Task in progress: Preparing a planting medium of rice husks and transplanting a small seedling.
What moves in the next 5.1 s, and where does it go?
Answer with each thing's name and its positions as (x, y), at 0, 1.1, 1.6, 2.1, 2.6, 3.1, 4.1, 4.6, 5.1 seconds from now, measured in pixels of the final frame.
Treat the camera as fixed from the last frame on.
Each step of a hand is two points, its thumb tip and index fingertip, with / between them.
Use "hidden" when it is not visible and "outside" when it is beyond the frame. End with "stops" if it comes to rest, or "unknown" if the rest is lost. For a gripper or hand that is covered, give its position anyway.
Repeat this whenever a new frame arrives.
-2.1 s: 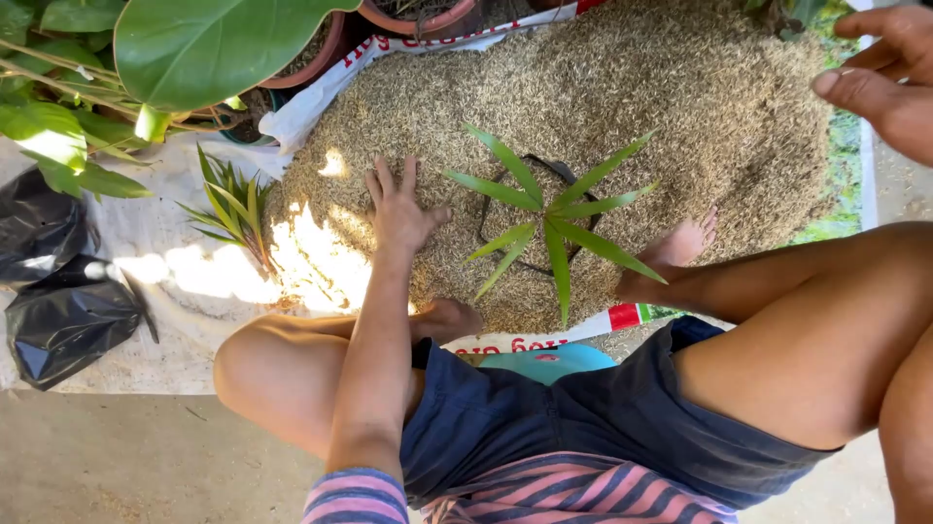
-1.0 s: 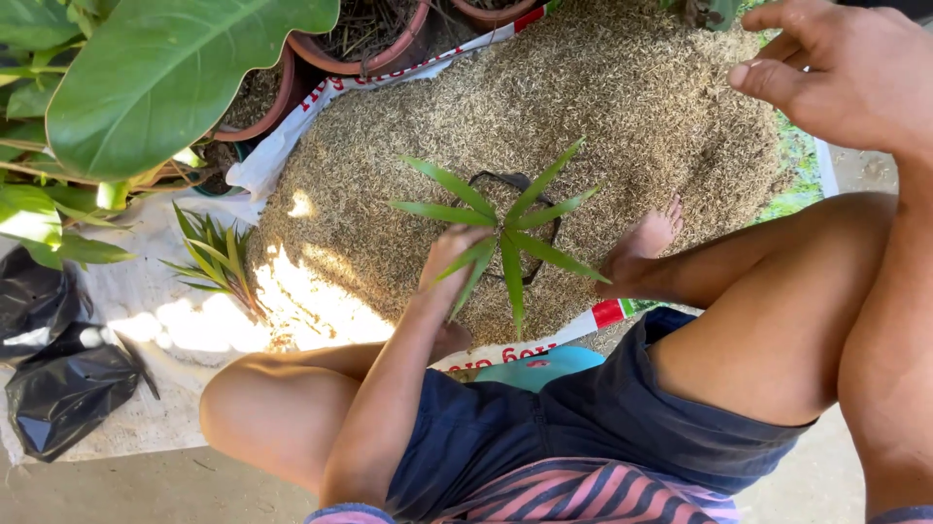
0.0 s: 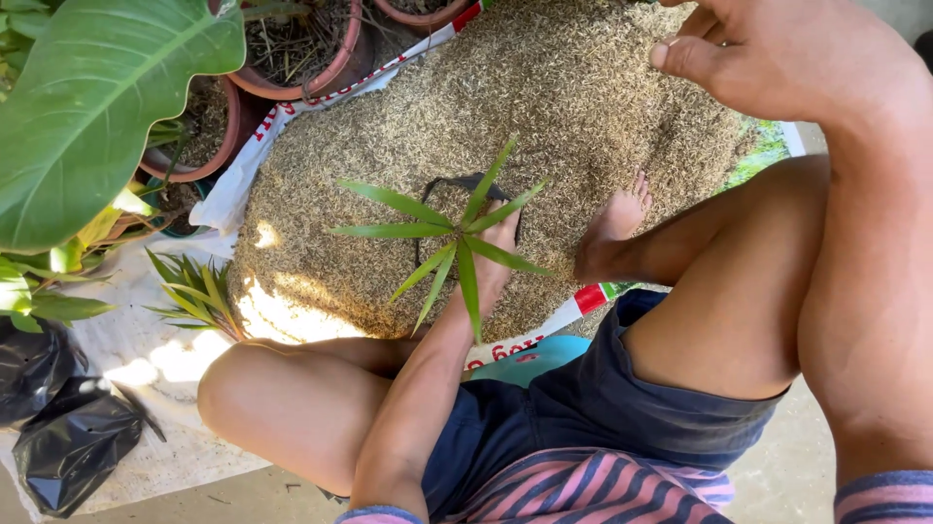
left hand: (516, 223)/(517, 202) (541, 268)/(511, 226) (555, 216)/(490, 195) (488, 269)/(498, 271) (520, 266)/(518, 259) (463, 244)/(456, 203) (468, 273)/(435, 213) (379, 262)/(322, 210) (331, 233)/(338, 215)
right hand: (661, 57)/(684, 63) (679, 54)/(710, 69) (677, 49)/(738, 85) (659, 56)/(686, 72) (643, 58)/(654, 11) (634, 67)/(639, 9) (631, 61)/(633, 3) (638, 55)/outside (626, 58)/(631, 1)

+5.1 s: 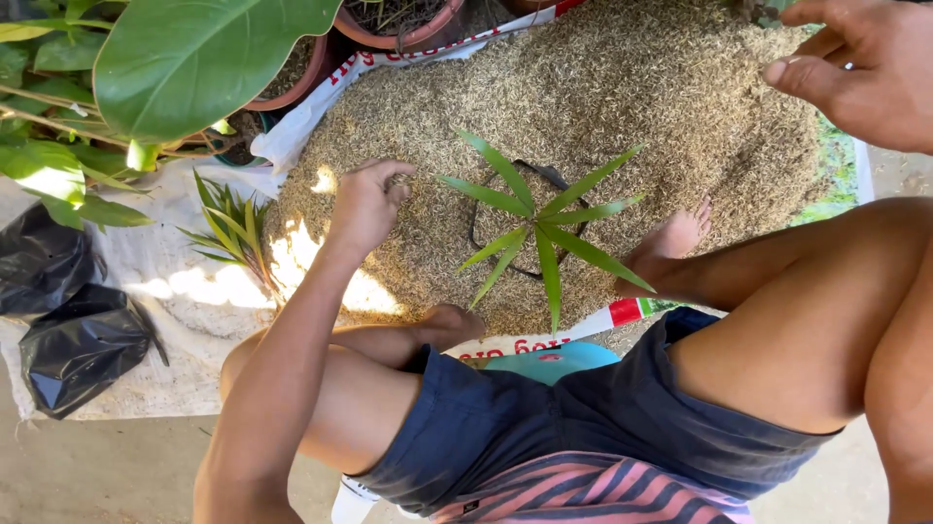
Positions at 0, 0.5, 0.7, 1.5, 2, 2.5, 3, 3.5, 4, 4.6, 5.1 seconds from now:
left hand: (407, 189)/(417, 172) (512, 197)/(526, 182) (517, 189)/(527, 189) (507, 229)/(519, 220) (505, 234)/(511, 230) (523, 237)/(508, 197) (505, 234)/(508, 196) (519, 239)/(510, 222) (524, 234)/(511, 230) (520, 220)/(509, 215) (496, 243)/(489, 217)
right hand: (769, 71)/(787, 14) (769, 72)/(788, 20) (793, 70)/(814, 15) (783, 69)/(803, 57) (778, 79)/(807, 96) (548, 238)/(540, 208) (538, 229)/(538, 194) (539, 242)/(529, 219) (534, 220)/(532, 218) (539, 225)/(534, 212) (547, 237)/(531, 207)

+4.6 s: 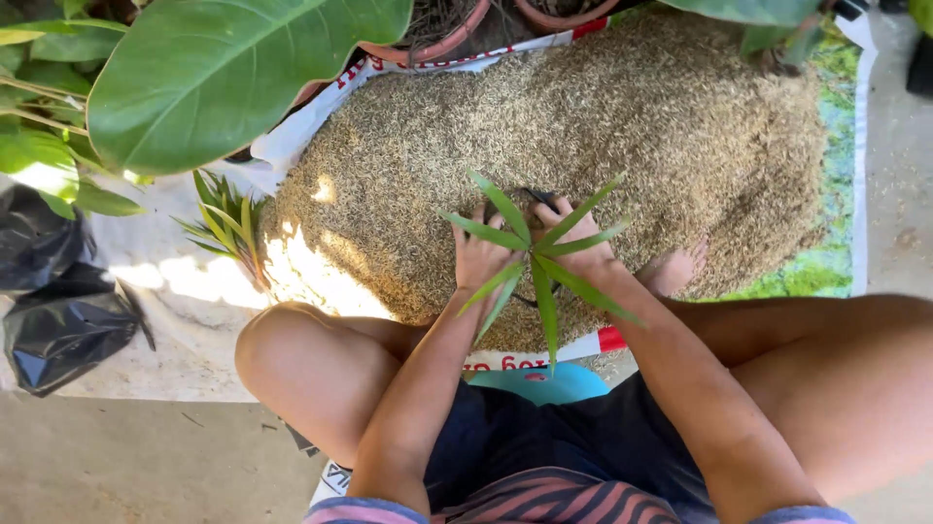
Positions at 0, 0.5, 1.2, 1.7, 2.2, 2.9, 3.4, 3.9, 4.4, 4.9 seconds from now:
left hand: (526, 245)/(516, 238) (501, 266)/(496, 239) (525, 252)/(522, 240) (521, 260)/(515, 252) (523, 306)/(519, 268) (500, 259)/(486, 254) (493, 262)/(484, 255) (499, 267)/(486, 273) (544, 291)/(536, 298) (541, 298)/(502, 298)
right hand: (544, 249)/(540, 235) (552, 266)/(539, 235) (548, 242)/(542, 238) (551, 248)/(545, 235) (553, 295)/(544, 278) (574, 247)/(576, 247) (579, 251)/(585, 257) (569, 260)/(570, 283) (550, 285)/(543, 301) (545, 296)/(539, 325)

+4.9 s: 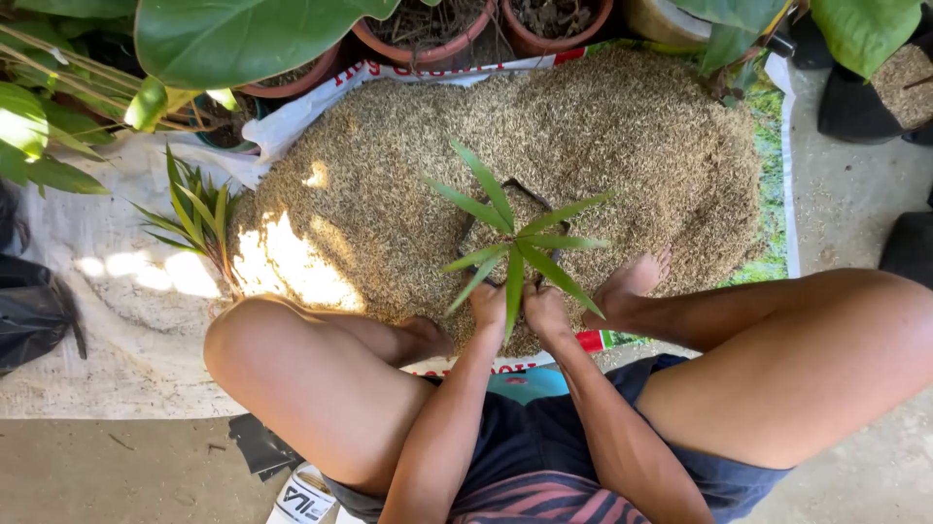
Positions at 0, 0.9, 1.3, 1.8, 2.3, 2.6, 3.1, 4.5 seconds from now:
black grow bag with palm seedling: (515, 236) (519, 239) (520, 241) (524, 239) (521, 244) (534, 242) (533, 246) (522, 248)
left hand: (527, 274)/(485, 283) (488, 265)/(468, 272) (474, 257)/(466, 253) (494, 234)/(481, 218) (498, 222)/(489, 206) (521, 192)/(520, 193) (540, 190)/(535, 204) (490, 216)/(488, 207)
right hand: (525, 284)/(518, 313) (529, 269)/(540, 287) (550, 260)/(553, 273) (559, 220)/(565, 216) (541, 214)/(548, 209) (560, 213)/(564, 213) (541, 223)/(552, 226) (559, 255)/(560, 249)

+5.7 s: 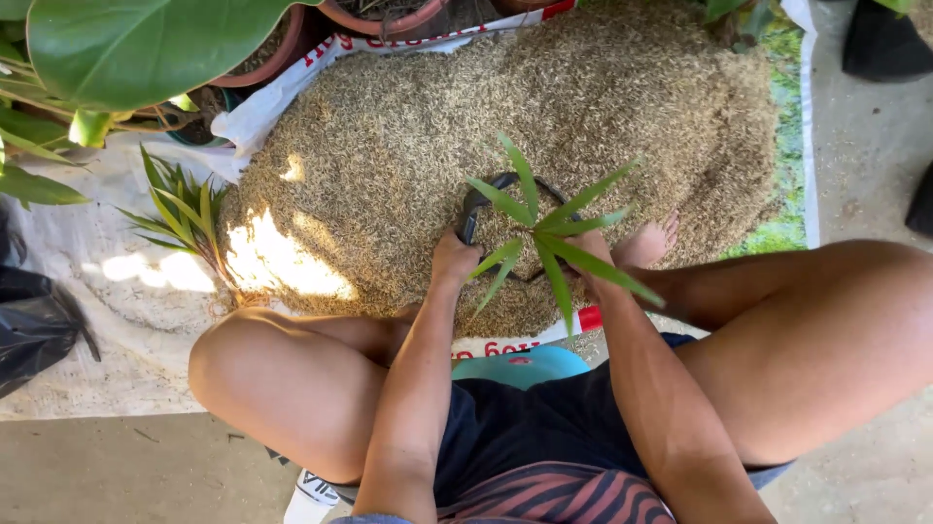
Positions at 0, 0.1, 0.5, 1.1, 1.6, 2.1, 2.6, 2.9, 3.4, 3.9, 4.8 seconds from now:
left hand: (483, 249)/(465, 239) (479, 249)/(467, 239) (479, 249)/(459, 239) (516, 283)/(503, 283) (511, 270)/(502, 279) (495, 260)/(515, 223) (498, 237)/(508, 202) (502, 234)/(505, 199) (494, 252)/(497, 217) (490, 242)/(498, 204) (499, 262)/(487, 222)
right hand: (554, 237)/(549, 246) (552, 232)/(547, 243) (557, 224)/(549, 240) (535, 261)/(533, 280) (553, 242)/(564, 254) (529, 240)/(525, 207) (527, 239)/(512, 209) (524, 232)/(509, 207) (533, 243)/(531, 239) (530, 234)/(523, 227) (541, 249)/(533, 216)

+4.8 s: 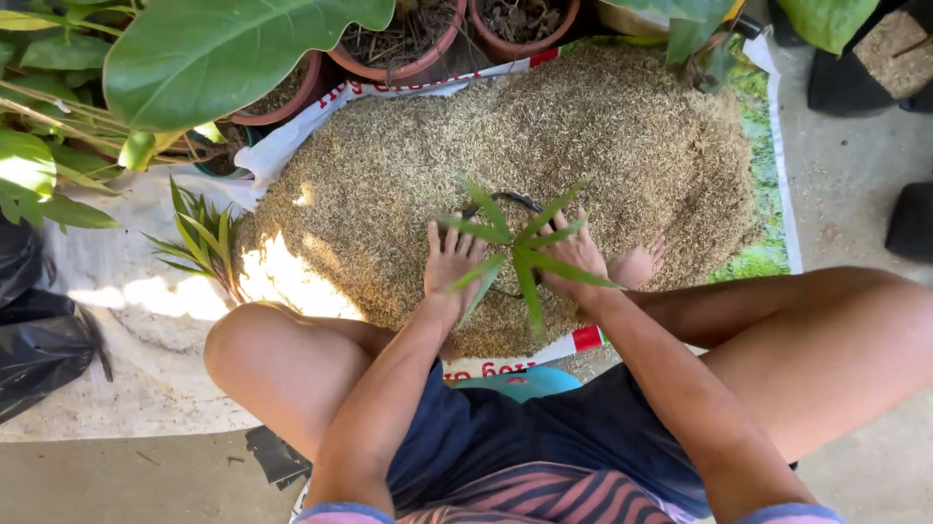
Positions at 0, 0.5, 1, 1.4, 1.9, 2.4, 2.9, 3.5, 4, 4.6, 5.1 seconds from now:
black grow bag with palm seedling: (510, 243) (510, 243) (511, 242) (508, 244) (507, 242) (514, 244) (511, 240) (511, 244) (510, 246) (516, 230) (522, 223)
left hand: (492, 270)/(481, 235) (494, 296)/(496, 296) (476, 269)/(470, 283) (483, 269)/(465, 279) (468, 252)/(469, 263) (483, 248)/(475, 226) (501, 274)/(509, 234) (489, 248)/(454, 230) (450, 237)/(456, 246) (462, 234)/(472, 239) (421, 201)/(460, 192)
right hand: (532, 259)/(524, 229) (545, 280)/(543, 278) (570, 224)/(568, 237) (567, 221)/(566, 236) (544, 222)/(550, 232) (553, 204)/(557, 201) (527, 251)/(523, 221) (550, 226)/(560, 218) (553, 225)/(563, 233) (571, 203)/(560, 222) (599, 188)/(580, 186)

